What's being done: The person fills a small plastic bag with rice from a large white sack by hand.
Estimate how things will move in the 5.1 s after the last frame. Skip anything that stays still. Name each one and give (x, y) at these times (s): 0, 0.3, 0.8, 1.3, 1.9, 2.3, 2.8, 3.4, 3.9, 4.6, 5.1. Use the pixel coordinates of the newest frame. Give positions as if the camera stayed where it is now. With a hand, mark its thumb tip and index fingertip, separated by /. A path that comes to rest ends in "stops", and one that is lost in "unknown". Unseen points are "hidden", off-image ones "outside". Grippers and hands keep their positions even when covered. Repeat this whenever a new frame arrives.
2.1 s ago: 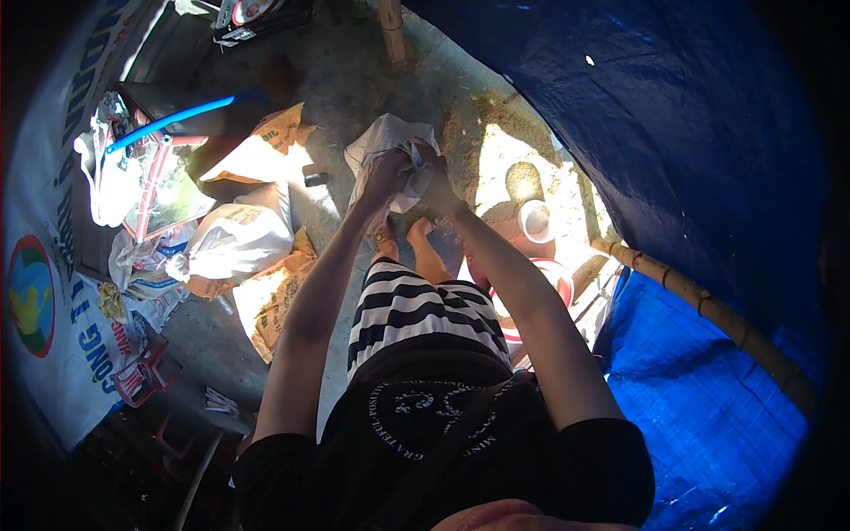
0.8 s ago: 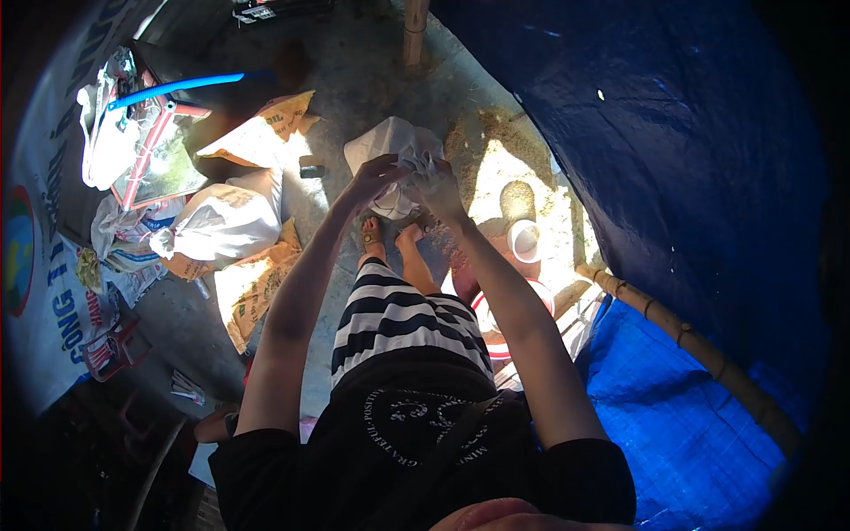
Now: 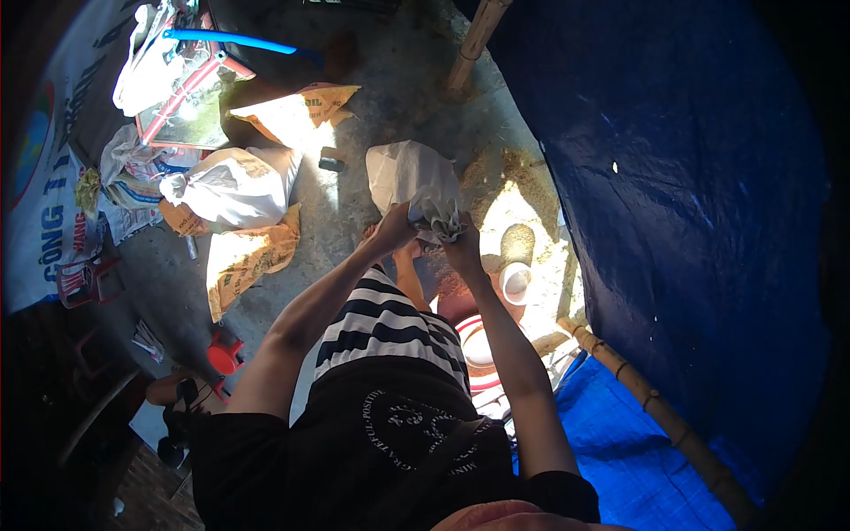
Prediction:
white woven rice sack: (414, 185) (406, 193) (416, 197) (423, 204) (426, 197) (431, 201) (430, 204) (442, 196) (433, 194) (423, 198) (421, 198)
left hand: (425, 227)/(424, 215) (441, 223)/(438, 200) (409, 210)/(406, 207) (324, 136)/(321, 128) (431, 220)/(430, 203) (431, 234)/(434, 213) (389, 170)/(387, 164) (445, 220)/(454, 224) (426, 217)/(425, 218) (453, 255)/(453, 255) (409, 245)/(410, 244)
right hand: (435, 231)/(448, 214) (430, 233)/(448, 200) (430, 226)/(454, 201) (454, 230)/(476, 212) (430, 243)/(467, 199) (420, 240)/(449, 201) (434, 257)/(441, 233) (437, 251)/(445, 228) (448, 223)/(470, 217) (441, 223)/(462, 213) (441, 237)/(452, 219)

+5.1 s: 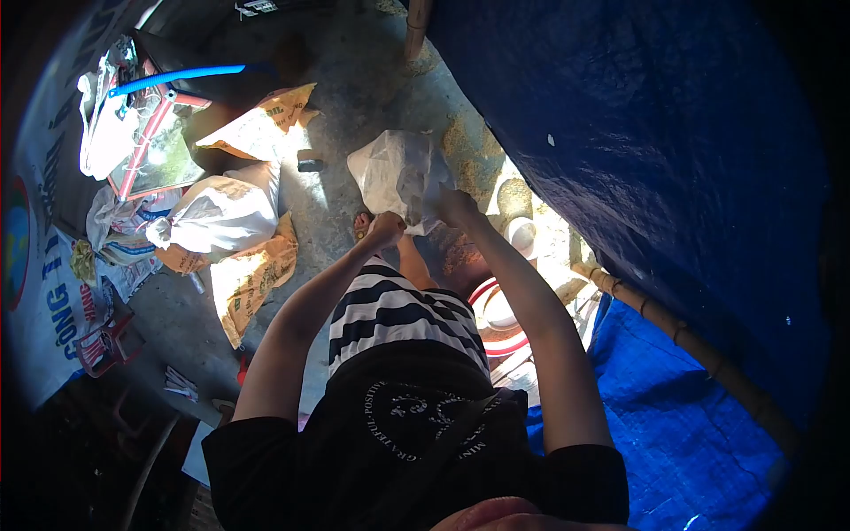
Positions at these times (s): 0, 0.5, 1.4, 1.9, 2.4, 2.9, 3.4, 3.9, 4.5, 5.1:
white woven rice sack: (400, 177) (397, 167) (406, 167) (402, 166) (401, 163) (400, 171) (402, 179) (408, 173) (405, 162) (402, 157)
thin dark tying string: hidden (470, 209) (413, 162) (398, 175) (424, 176) (443, 224) (425, 209) (408, 196) hidden hidden
left hand: (400, 226)/(402, 225) (459, 194)/(448, 189) (399, 164)/(404, 168) (383, 162)/(391, 157) (404, 184)/(403, 184) (446, 234)/(450, 230) (479, 265)/(490, 256) (392, 206)/(389, 204) (428, 195)/(419, 192) (429, 179)/(433, 182)
right hand: (430, 211)/(436, 190) (414, 206)/(412, 201) (416, 215)/(422, 180) (421, 199)/(431, 179) (451, 168)/(453, 167) (446, 185)/(447, 184) (434, 218)/(438, 198) (440, 214)/(433, 211) (425, 211)/(423, 203) (434, 205)/(430, 194)

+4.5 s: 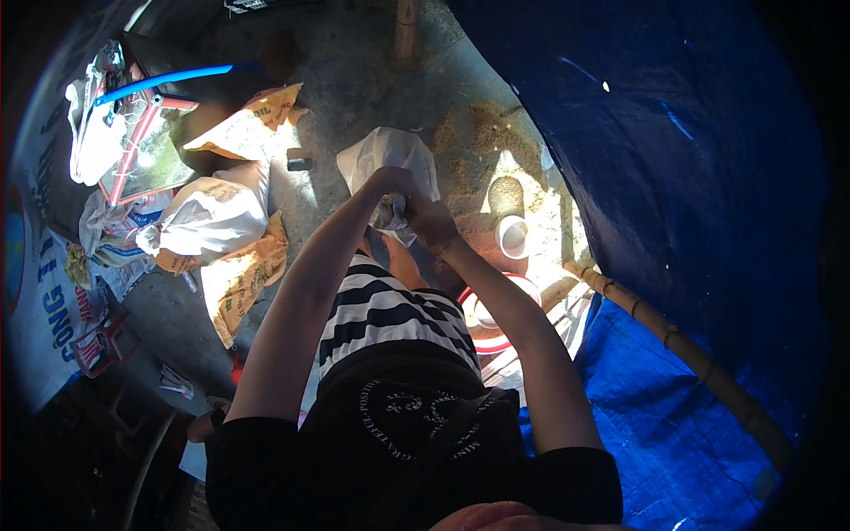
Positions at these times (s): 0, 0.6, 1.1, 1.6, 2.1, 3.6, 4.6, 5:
thin dark tying string: hidden hidden (399, 197) (391, 191) (399, 214) (381, 194) (379, 172) (394, 161)
left hand: (413, 199)/(405, 195) (414, 183)/(418, 186) (381, 172)/(388, 177) (365, 172)/(375, 172) (362, 214)/(371, 215) (375, 198)/(380, 185) (374, 179)/(375, 176) (389, 174)/(388, 169)
right hand: (409, 217)/(406, 209) (418, 211)/(414, 199) (421, 208)/(426, 216) (427, 196)/(422, 194) (435, 219)/(431, 224) (392, 201)/(388, 206) (380, 184)/(379, 179) (386, 176)/(381, 176)

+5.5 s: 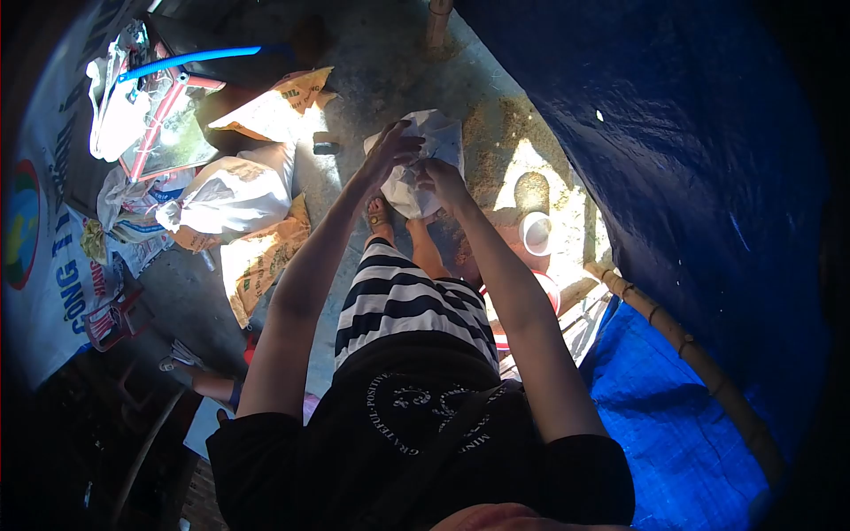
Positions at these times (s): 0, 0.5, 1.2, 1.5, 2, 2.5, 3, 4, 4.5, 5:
white woven rice sack: (418, 157) (414, 154) (407, 155) (404, 154) (404, 162) (405, 161) (411, 160) (395, 158) (401, 159) (402, 159)
left hand: (404, 132)/(410, 126) (413, 169)/(420, 159) (412, 165)/(416, 160) (403, 171)/(405, 164) (373, 177)/(380, 181) (386, 157)/(393, 157) (388, 144)/(399, 146) (408, 143)/(412, 136) (399, 162)/(402, 153) (429, 159)/(431, 148)
right hand: (425, 163)/(416, 165) (419, 170)/(416, 167) (418, 173)/(421, 166) (419, 170)/(421, 168) (443, 164)/(444, 168) (448, 156)/(445, 160) (466, 143)/(460, 147) (417, 149)/(415, 146) (426, 147)/(426, 147) (433, 155)/(432, 151)

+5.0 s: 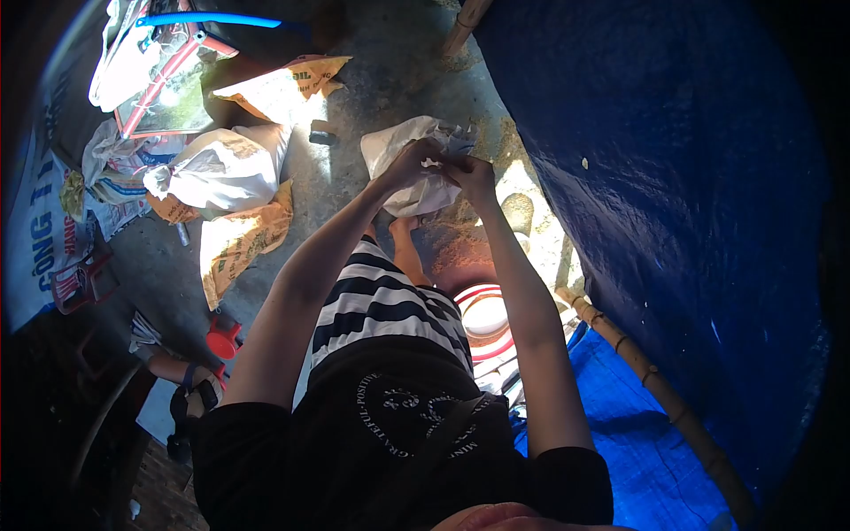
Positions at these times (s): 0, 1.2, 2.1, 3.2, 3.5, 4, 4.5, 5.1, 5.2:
white woven rice sack: (416, 165) (414, 156) (419, 158) (424, 161) (422, 161) (411, 165) (388, 181) (341, 200) (331, 200)
left hand: (442, 169)/(446, 159) (432, 155)/(425, 162) (430, 156)/(427, 163) (413, 155)/(403, 164) (420, 158)/(407, 149) (448, 205)/(453, 184) (419, 242)/(410, 215) (397, 199)/(366, 197) (386, 189)/(364, 194)
right hand: (447, 166)/(445, 162) (438, 160)/(438, 159) (454, 161)/(453, 159) (480, 156)/(477, 167) (486, 159)/(480, 167) (483, 206)/(450, 218) (429, 219)/(417, 227) (389, 213)/(383, 209) (380, 206)/(371, 206)

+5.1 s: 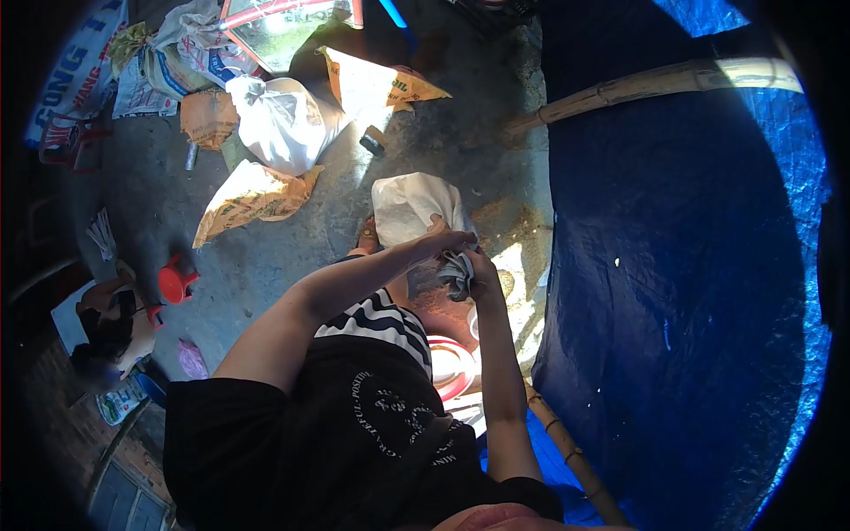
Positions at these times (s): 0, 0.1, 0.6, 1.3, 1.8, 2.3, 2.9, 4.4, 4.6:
white woven rice sack: (420, 215) (415, 212) (386, 183) (430, 171) (461, 191) (413, 190) (412, 141) (446, 116) (446, 116)
left hand: (473, 239)/(435, 223) (468, 227)/(436, 219) (421, 197)/(395, 194) (491, 182)/(464, 174) (493, 194)/(475, 192) (470, 191)/(453, 182) (476, 114)/(463, 111) (398, 212)/(401, 202) (367, 217)/(371, 207)
right hand: (459, 246)/(451, 240) (459, 238)/(450, 234) (425, 215)/(417, 210) (496, 204)/(485, 194) (504, 215)/(492, 210) (486, 207)/(474, 210) (499, 127)/(484, 134) (436, 255)/(437, 240) (432, 279)/(434, 263)

